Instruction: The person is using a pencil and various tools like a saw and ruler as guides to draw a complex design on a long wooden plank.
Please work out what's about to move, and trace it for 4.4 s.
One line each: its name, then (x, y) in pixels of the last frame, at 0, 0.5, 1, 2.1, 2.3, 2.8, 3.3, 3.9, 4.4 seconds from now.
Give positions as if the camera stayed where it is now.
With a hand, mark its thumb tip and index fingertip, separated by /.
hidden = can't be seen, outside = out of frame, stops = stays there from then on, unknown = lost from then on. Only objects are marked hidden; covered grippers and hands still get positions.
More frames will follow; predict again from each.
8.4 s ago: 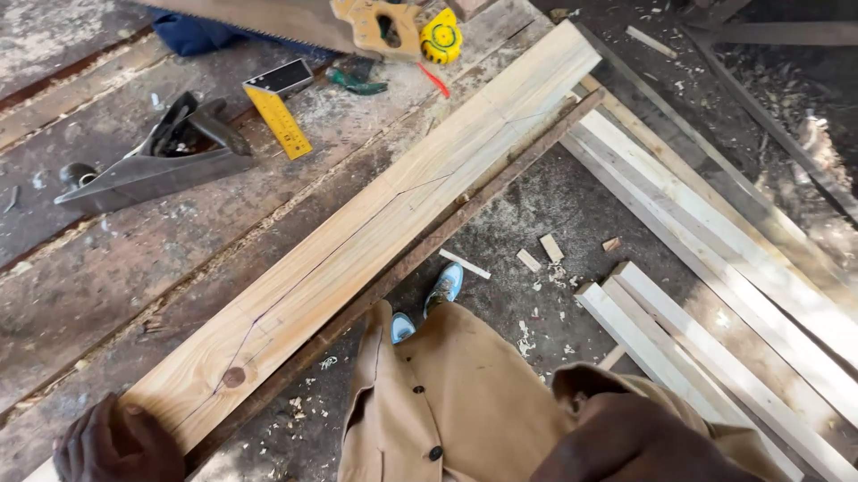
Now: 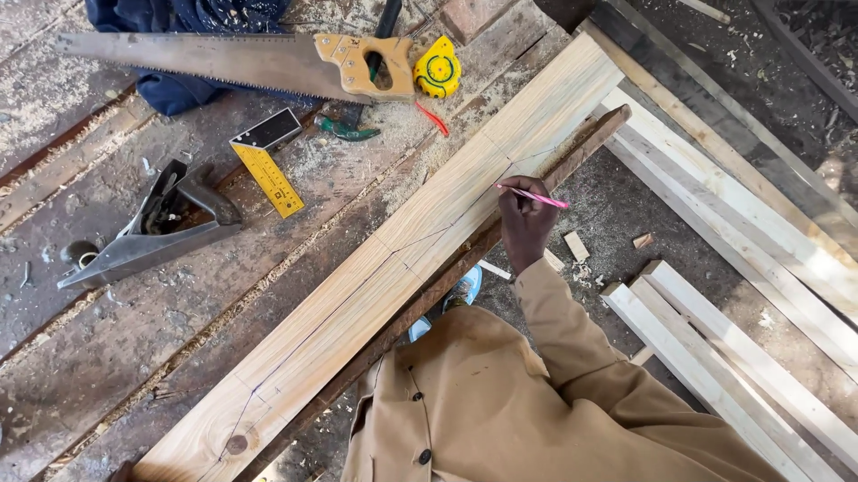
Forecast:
long wooden plank with drawn lines: hidden hidden hidden (267, 402) (262, 401) (257, 404) (250, 408) (241, 417) (239, 423)
pink pen: (534, 197) (527, 197) (488, 233) (464, 257) (400, 294) (395, 293) (355, 333) (307, 382) (259, 440)
right hand: (503, 193)/(501, 186) (502, 197)/(498, 189) (459, 229)/(457, 229) (436, 256)/(432, 254) (379, 294)/(373, 290) (375, 293)/(370, 291) (331, 337)/(329, 330) (290, 384)/(283, 380) (244, 444)/(231, 441)

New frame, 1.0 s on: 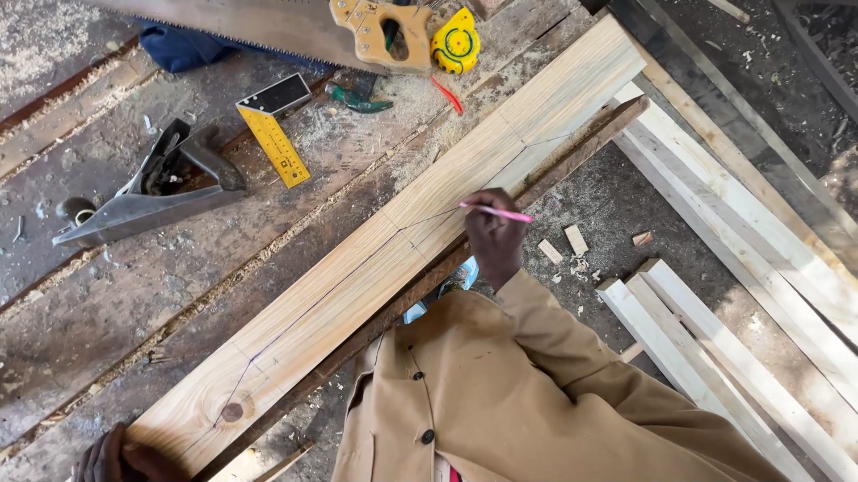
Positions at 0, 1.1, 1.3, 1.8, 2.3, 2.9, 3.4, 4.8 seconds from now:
long wooden plank with drawn lines: hidden (262, 369) (256, 367) (252, 369) (245, 373) (235, 381) stops
pink pen: (497, 212) (471, 234) (404, 268) (399, 266) (357, 304) (305, 350) (253, 404) (279, 379)
right hand: (468, 206)/(466, 205) (443, 231)/(439, 229) (383, 266)/(376, 261) (379, 265)/(374, 262) (332, 306)/(330, 299) (287, 351)/(281, 346) (238, 407)/(225, 403) (259, 389)/(258, 381)

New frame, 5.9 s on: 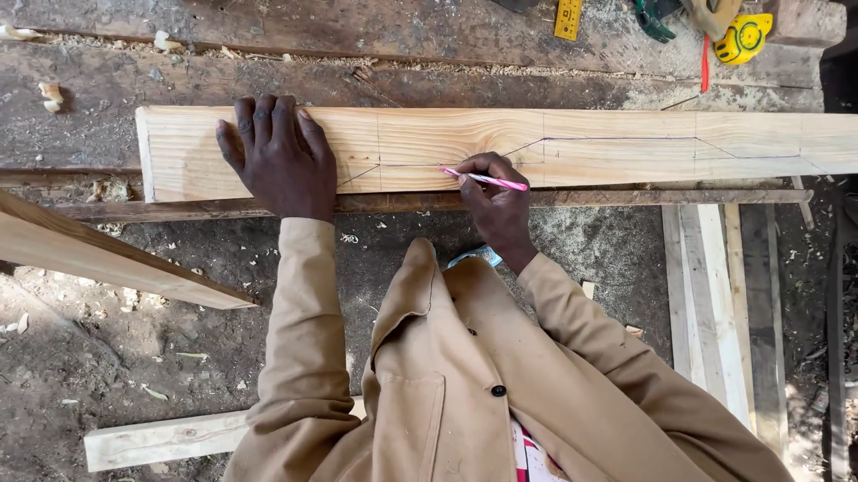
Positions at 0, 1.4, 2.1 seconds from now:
long wooden plank with drawn lines: (534, 149) (536, 146) (552, 157)
pink pen: (487, 179) (456, 208) (665, 249)
left hand: (301, 112)/(295, 102) (277, 106)/(284, 105) (300, 129)/(311, 108)
right hand: (466, 174)/(460, 169) (431, 215)/(427, 209) (651, 229)/(630, 222)

